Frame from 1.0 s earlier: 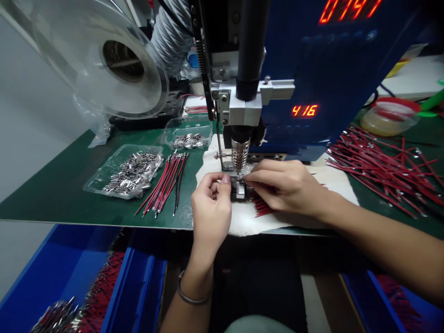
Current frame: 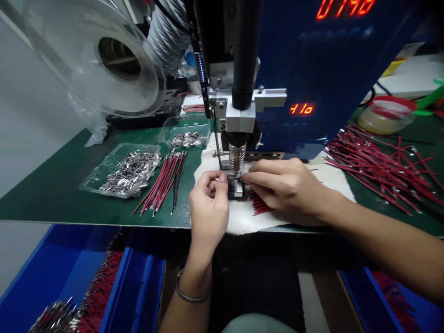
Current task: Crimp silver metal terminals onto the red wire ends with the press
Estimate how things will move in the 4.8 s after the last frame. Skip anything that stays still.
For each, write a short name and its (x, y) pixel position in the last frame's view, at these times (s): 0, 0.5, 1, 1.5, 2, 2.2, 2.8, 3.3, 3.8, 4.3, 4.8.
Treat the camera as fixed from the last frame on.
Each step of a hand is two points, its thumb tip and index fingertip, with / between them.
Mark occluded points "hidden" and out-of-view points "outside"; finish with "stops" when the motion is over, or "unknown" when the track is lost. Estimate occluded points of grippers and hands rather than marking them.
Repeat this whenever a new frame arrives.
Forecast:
red wire: (246, 179) (246, 179) (245, 179) (247, 179) (246, 189) (249, 191) (251, 190) (249, 184) (247, 175) stops
silver metal terminal: (231, 177) (231, 177) (231, 177) (231, 176) (234, 190) (236, 194) (239, 193) (236, 184) (236, 176) stops
left hand: (227, 175)/(227, 180) (227, 176)/(227, 180) (227, 175)/(227, 180) (227, 176)/(227, 181) (218, 173)/(222, 186) (220, 172)/(223, 187) (223, 173)/(224, 189) (220, 173)/(219, 187) stops
right hand: (254, 183)/(245, 182) (253, 183)/(245, 181) (254, 181)/(245, 181) (252, 182)/(244, 182) (256, 192)/(246, 191) (257, 192)/(248, 191) (261, 191)/(250, 191) (257, 186)/(250, 186) (252, 178)/(245, 175) stops

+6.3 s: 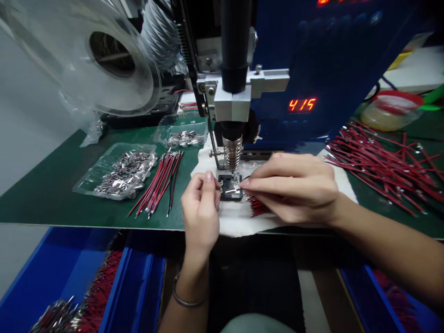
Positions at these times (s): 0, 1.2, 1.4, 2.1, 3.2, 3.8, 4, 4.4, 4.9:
red wire: (243, 189) (251, 197) (273, 221) (167, 174) hidden hidden hidden hidden hidden
silver metal terminal: (231, 191) (240, 195) (228, 180) hidden hidden hidden hidden hidden hidden
silver metal terminal: hidden hidden hidden hidden hidden hidden (138, 165) (212, 166) (223, 172)
left hand: (210, 174)/(216, 190) (268, 209)/(276, 200) (254, 213)/(258, 208) (171, 171)/(160, 177) (138, 174)/(129, 171) (134, 169)/(126, 171) (142, 164)/(140, 162) (210, 169)/(218, 168) (223, 168)/(219, 170)
right hand: (254, 191)/(244, 189) (259, 201)/(262, 199) (261, 195)/(259, 194) (268, 179)/(267, 179) (270, 181)/(263, 182) (271, 182)/(269, 183) (273, 183)/(271, 185) (270, 184)/(269, 186) (267, 183)/(257, 182)

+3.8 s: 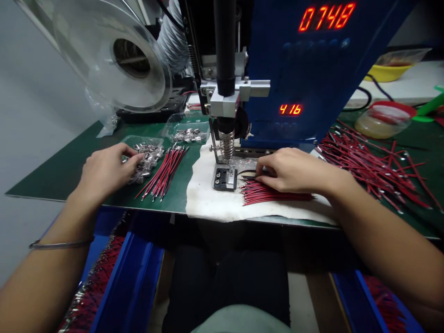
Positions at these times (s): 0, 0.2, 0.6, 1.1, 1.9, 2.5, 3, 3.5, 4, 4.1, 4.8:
silver metal terminal: hidden (148, 153) (210, 157) (219, 164) (226, 168) stops
black wire: (248, 171) (248, 171) (249, 173) (247, 172) (242, 169) stops
left hand: (144, 158)/(136, 159) (152, 152)/(150, 151) (207, 159)/(216, 160) (219, 159)/(216, 162) (224, 165)/(221, 167) (225, 166)/(223, 167) (226, 166)/(219, 169) stops
right hand: (262, 176)/(261, 177) (264, 177)/(263, 179) (261, 177)/(260, 180) (257, 175)/(249, 175) (246, 173)/(238, 172) (240, 172)/(240, 172) stops

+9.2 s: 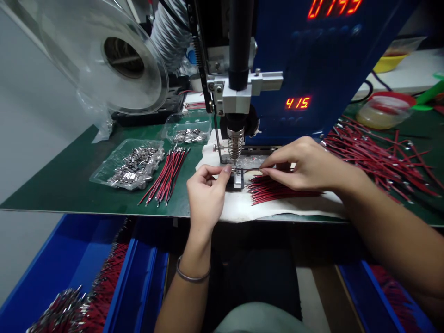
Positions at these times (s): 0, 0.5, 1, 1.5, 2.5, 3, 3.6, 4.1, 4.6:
silver metal terminal: (234, 168) (234, 169) (233, 169) (232, 168) (232, 169) (232, 168) (231, 167) (233, 175) (220, 181)
black wire: (252, 170) hidden hidden hidden hidden hidden hidden hidden (235, 186)
red wire: hidden (248, 171) (247, 171) (246, 171) (246, 171) (247, 170) (246, 171) (247, 177) (242, 188)
left hand: (231, 166)/(226, 174) (231, 166)/(227, 174) (231, 167)/(227, 175) (230, 166)/(225, 175) (229, 166)/(225, 175) (230, 166)/(225, 175) (227, 166)/(223, 180) (226, 186)/(233, 192) (250, 195)/(255, 201)

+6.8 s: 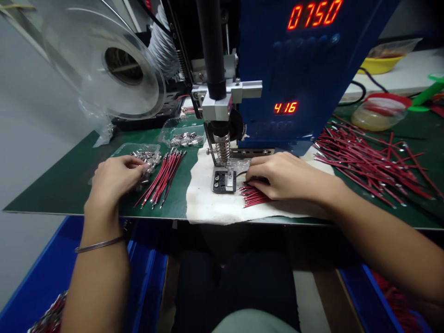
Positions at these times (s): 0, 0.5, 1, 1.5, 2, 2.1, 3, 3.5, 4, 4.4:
silver metal terminal: hidden (140, 160) (201, 157) (218, 168) (223, 172) stops
left hand: (148, 170)/(144, 168) (143, 162)/(137, 161) (200, 162)/(199, 154) (218, 169)/(216, 167) (221, 171)/(221, 169) stops
right hand: (255, 181)/(249, 185) (251, 181)/(249, 185) (247, 175)/(244, 175) (248, 183)/(245, 184) (248, 183)/(243, 184) (248, 183)/(243, 184) (246, 176)/(240, 174) stops

